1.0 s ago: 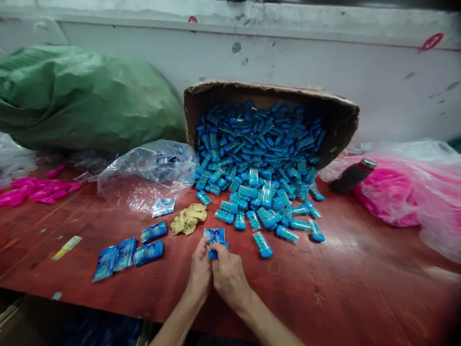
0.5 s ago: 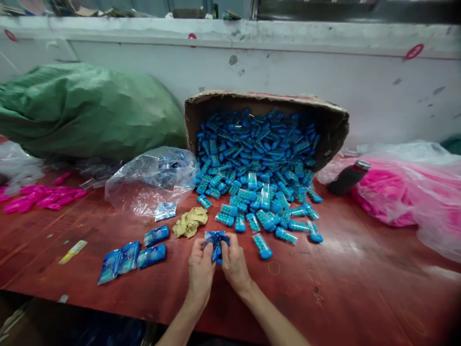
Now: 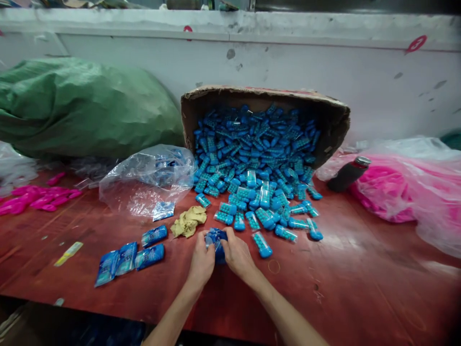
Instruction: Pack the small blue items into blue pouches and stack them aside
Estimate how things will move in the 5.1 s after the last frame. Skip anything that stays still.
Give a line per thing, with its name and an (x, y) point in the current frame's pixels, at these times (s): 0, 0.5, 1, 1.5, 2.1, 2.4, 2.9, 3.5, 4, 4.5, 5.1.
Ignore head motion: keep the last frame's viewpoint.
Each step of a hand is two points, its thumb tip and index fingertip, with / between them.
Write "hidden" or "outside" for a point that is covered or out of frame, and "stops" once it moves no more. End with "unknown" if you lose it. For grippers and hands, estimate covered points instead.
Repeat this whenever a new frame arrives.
blue printed pouch: hidden hidden hidden (218, 252) (216, 263) (218, 263) (221, 268) (217, 267) stops
small blue capped container: (262, 245) (262, 245) (262, 245) (262, 245) (262, 245) (262, 245) (262, 245) (252, 246) (251, 250) (245, 260) (244, 266)
left hand: (213, 245)/(213, 234) (207, 253)/(207, 239) (189, 227)/(189, 222) (198, 255)/(193, 246) (214, 261)/(214, 270) (218, 260)/(215, 267) (221, 262)/(221, 269) (212, 264)/(210, 277) (209, 265)/(211, 280) stops
right hand: (224, 242)/(221, 236) (220, 247)/(221, 231) (205, 226)/(202, 222) (223, 255)/(219, 251) (220, 258)/(217, 259) (223, 258)/(222, 266) (226, 257)/(229, 273) (251, 252)/(250, 238) (247, 247)/(245, 237) (253, 256)/(251, 238) (239, 271)/(241, 249)

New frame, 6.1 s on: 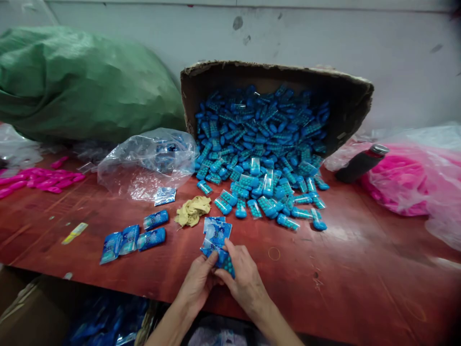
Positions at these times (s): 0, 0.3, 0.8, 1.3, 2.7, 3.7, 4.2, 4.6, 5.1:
blue printed pouch: (214, 254) (208, 252) (218, 256) (222, 260) (216, 258) (142, 232) stops
small blue capped container: (225, 262) (225, 266) (226, 261) (225, 268) (221, 262) (147, 231) stops
blue printed pouch: hidden hidden hidden hidden hidden hidden (213, 226) (215, 244) (219, 247)
left hand: (217, 251)/(222, 255) (215, 248)/(216, 252) (219, 250)/(223, 255) (222, 259)/(233, 258) (222, 263)/(231, 261) (206, 237)/(205, 232) (208, 234)/(204, 225) (218, 247)/(217, 253) (222, 242)/(223, 251)
right hand: (221, 269)/(225, 239) (233, 269)/(227, 255) (231, 272)/(226, 263) (228, 290)/(226, 247) (223, 274)/(220, 254) (222, 236)/(220, 232) (219, 231)/(218, 234) (221, 248)/(220, 238) (224, 241)/(221, 250)

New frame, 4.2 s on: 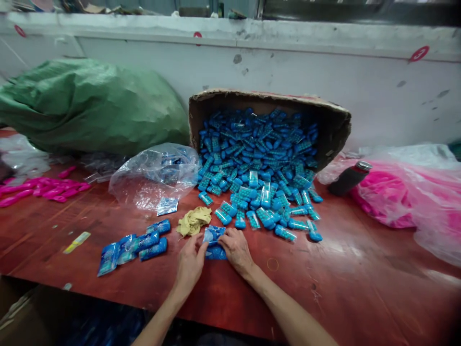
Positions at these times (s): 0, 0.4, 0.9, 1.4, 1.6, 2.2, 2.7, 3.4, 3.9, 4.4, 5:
blue printed pouch: (214, 235) (216, 253) (219, 256) (220, 256) (218, 257) (215, 258) (214, 256) (216, 261) (215, 262) (218, 264) (219, 267)
small blue capped container: (223, 216) (223, 216) (223, 216) (223, 216) (221, 213) (236, 241) (235, 260) (238, 265) (237, 267) (234, 268) (226, 273)
left hand: (210, 243)/(205, 234) (219, 256)/(218, 263) (223, 251)/(223, 260) (219, 254)/(217, 262) (214, 257)/(214, 264) (210, 260)/(209, 266) (212, 257)/(211, 264) (212, 258)/(211, 265) (210, 258)/(209, 265) (212, 261)/(212, 266) (218, 261)/(221, 264)
right hand: (220, 241)/(219, 244) (222, 257)/(221, 247) (225, 250)/(222, 259) (223, 224)/(223, 223) (224, 218)/(224, 216) (240, 247)/(238, 235) (235, 265)/(231, 248) (236, 273)/(231, 250) (236, 275)/(230, 248) (233, 275)/(226, 256) (227, 284)/(221, 263)

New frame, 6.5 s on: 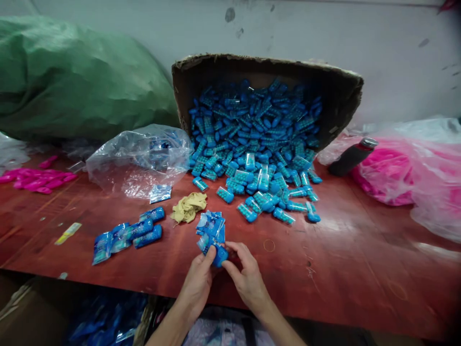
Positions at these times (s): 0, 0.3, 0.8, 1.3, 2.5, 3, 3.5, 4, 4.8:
blue printed pouch: (213, 251) (214, 250) (215, 250) (214, 253) (213, 256) (214, 251) (145, 238) stops
small blue capped container: (219, 255) (220, 254) (220, 254) (218, 258) (218, 262) (219, 255) (150, 235) stops
left hand: (216, 245)/(225, 247) (216, 244)/(223, 244) (211, 241)/(217, 244) (214, 247)/(218, 246) (216, 253)/(222, 249) (218, 254)/(225, 252) (160, 238)/(172, 234) (209, 245)/(208, 228) (204, 238)/(205, 224)
right hand: (226, 262)/(223, 246) (224, 260)/(225, 243) (220, 261)/(224, 241) (216, 274)/(219, 244) (220, 271)/(220, 238) (223, 262)/(220, 241) (217, 244)/(215, 223) (214, 241)/(207, 234) (213, 238)/(206, 230)

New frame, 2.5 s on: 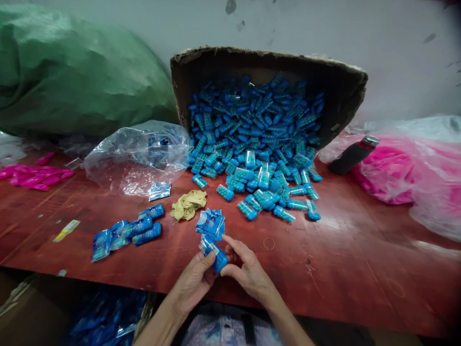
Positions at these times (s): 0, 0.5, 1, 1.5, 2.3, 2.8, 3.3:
blue printed pouch: (213, 254) (214, 248) (145, 235) stops
small blue capped container: (218, 259) (219, 252) (151, 233) stops
left hand: (216, 251)/(223, 247) (218, 252)/(225, 250) (160, 236)/(172, 232) (209, 242)/(208, 225) (204, 235)/(205, 222) (189, 206)/(185, 200) (189, 220)/(185, 209)
right hand: (220, 269)/(221, 236) (224, 260)/(220, 239) (217, 242)/(215, 221) (214, 239)/(207, 232) (213, 236)/(206, 228) (200, 206)/(199, 205) (209, 234)/(208, 232)

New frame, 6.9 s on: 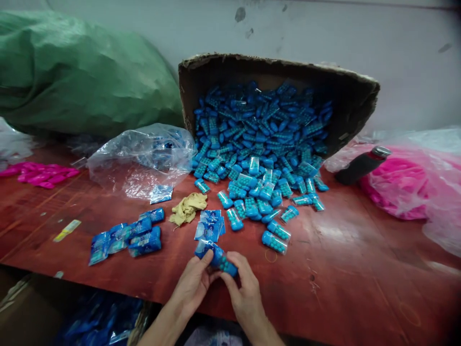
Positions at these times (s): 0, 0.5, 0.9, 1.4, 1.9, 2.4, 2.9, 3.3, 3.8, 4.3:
blue printed pouch: (211, 254) (217, 262) (220, 261) (192, 250) (117, 256) stops
small blue capped container: (225, 264) (222, 270) (224, 268) (196, 253) (114, 261) stops
blue printed pouch: hidden hidden hidden hidden hidden (203, 233) (208, 248) (210, 249) (207, 250) (208, 245)
small blue capped container: (234, 219) (234, 219) (234, 219) (234, 219) (234, 219) (234, 219) (234, 219) (234, 219) (231, 236) (237, 245)
left hand: (215, 250)/(216, 253) (218, 263)/(226, 256) (223, 266)/(228, 265) (188, 248)/(197, 248) (201, 250)/(203, 247) (203, 244)/(202, 248) (212, 245)/(211, 247) (211, 248)/(211, 252) (204, 248)/(204, 254) (205, 246)/(205, 252)
right hand: (226, 276)/(225, 258) (223, 293)/(226, 240) (225, 287)/(220, 247) (222, 274)/(218, 249) (213, 234)/(213, 232) (214, 242)/(212, 246) (214, 243)/(214, 253) (221, 231)/(222, 240) (234, 243)/(234, 233) (236, 255)/(239, 238)

